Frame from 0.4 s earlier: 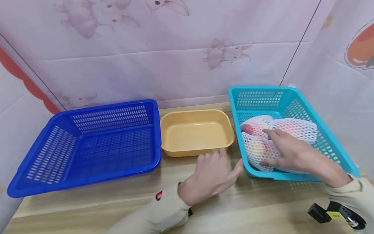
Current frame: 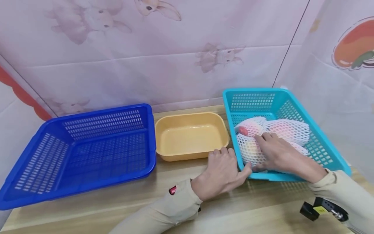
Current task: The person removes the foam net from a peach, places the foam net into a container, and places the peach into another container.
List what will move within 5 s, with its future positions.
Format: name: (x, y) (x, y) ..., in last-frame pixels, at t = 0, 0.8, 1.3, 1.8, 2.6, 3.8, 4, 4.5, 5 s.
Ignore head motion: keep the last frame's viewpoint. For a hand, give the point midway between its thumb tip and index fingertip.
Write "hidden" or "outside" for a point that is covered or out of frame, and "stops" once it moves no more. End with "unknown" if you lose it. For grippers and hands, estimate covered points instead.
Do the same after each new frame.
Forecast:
yellow peach with pink blush: (254, 150) (252, 151) (252, 150) (255, 148) (260, 141) (207, 162) (200, 169) (193, 184) (190, 188)
white foam net: (252, 151) (250, 151) (250, 150) (253, 148) (257, 140) (204, 162) (197, 169) (191, 184) (188, 188)
left hand: (235, 162) (236, 162) (237, 162) (238, 162) (221, 156) (161, 171) (162, 179) (160, 188) (160, 187)
right hand: (250, 153) (247, 152) (246, 151) (249, 148) (255, 141) (202, 163) (196, 168) (191, 182) (189, 188)

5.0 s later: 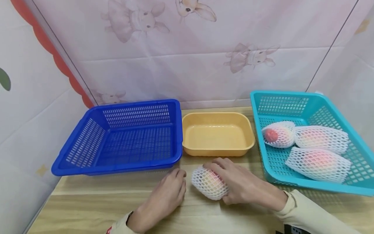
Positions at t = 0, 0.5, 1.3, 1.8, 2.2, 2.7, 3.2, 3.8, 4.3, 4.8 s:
yellow peach with pink blush: (212, 182) (212, 186) (213, 184) (213, 184) (212, 184) (210, 183) (208, 184) (204, 185) (201, 186) (198, 186)
left hand: (183, 178) (186, 178) (203, 181) (212, 185) (210, 185) (209, 185) (208, 185) (198, 185) (196, 187) (194, 187)
right hand: (210, 182) (222, 182) (224, 181) (225, 181) (228, 180) (229, 180) (232, 180) stops

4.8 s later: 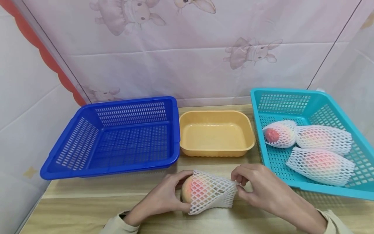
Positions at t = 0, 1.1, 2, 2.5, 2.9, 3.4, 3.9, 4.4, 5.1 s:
yellow peach with pink blush: (195, 190) (188, 191) (187, 188) (179, 176) (169, 157) (160, 147) (153, 142) (148, 141) (150, 149)
white foam net: (211, 192) (215, 191) (223, 189) (222, 176) (222, 158) (220, 141) (217, 130) (219, 131) (222, 137)
left hand: (191, 190) (189, 190) (189, 188) (180, 177) (169, 158) (160, 147) (153, 141) (147, 141) (149, 148)
right hand: (232, 184) (234, 183) (240, 179) (242, 166) (242, 150) (239, 136) (236, 126) (235, 126) (234, 131)

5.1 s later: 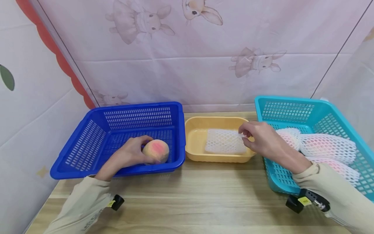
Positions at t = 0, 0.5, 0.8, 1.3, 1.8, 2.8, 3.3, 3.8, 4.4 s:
left hand: (154, 151) (155, 153) (156, 151) (159, 142) (192, 133) (267, 168) (270, 172) (269, 170) (270, 169)
right hand: (238, 137) (238, 140) (238, 136) (248, 134) (274, 141) (324, 170) (323, 172) (318, 172) (316, 172)

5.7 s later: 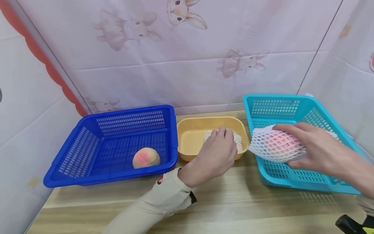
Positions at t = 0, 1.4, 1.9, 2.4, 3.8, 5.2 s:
pale peach with speckled pink top: (282, 144) (219, 184) (215, 187) (217, 184) (213, 186) (205, 178)
white foam net: (278, 144) (216, 185) (212, 188) (216, 185) (214, 186) (218, 172)
left hand: (230, 143) (195, 182) (196, 188) (199, 183) (208, 189) (204, 183)
right hand: (276, 147) (217, 183) (212, 184) (223, 177) (218, 177) (229, 163)

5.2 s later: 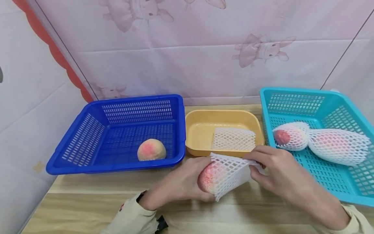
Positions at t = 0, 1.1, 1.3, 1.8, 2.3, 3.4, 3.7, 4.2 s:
pale peach with speckled pink top: (214, 179) (196, 161) (181, 151) (140, 147) (118, 143) (123, 154) (127, 154) (127, 155)
white foam net: (230, 174) (237, 152) (235, 135) (243, 126) (239, 123) (232, 134) stops
left hand: (212, 182) (200, 162) (183, 152) (144, 144) (119, 139) (120, 150) (120, 150) (122, 146)
right hand: (242, 163) (256, 146) (258, 138) (263, 127) (255, 119) (230, 157) (232, 155) (234, 145)

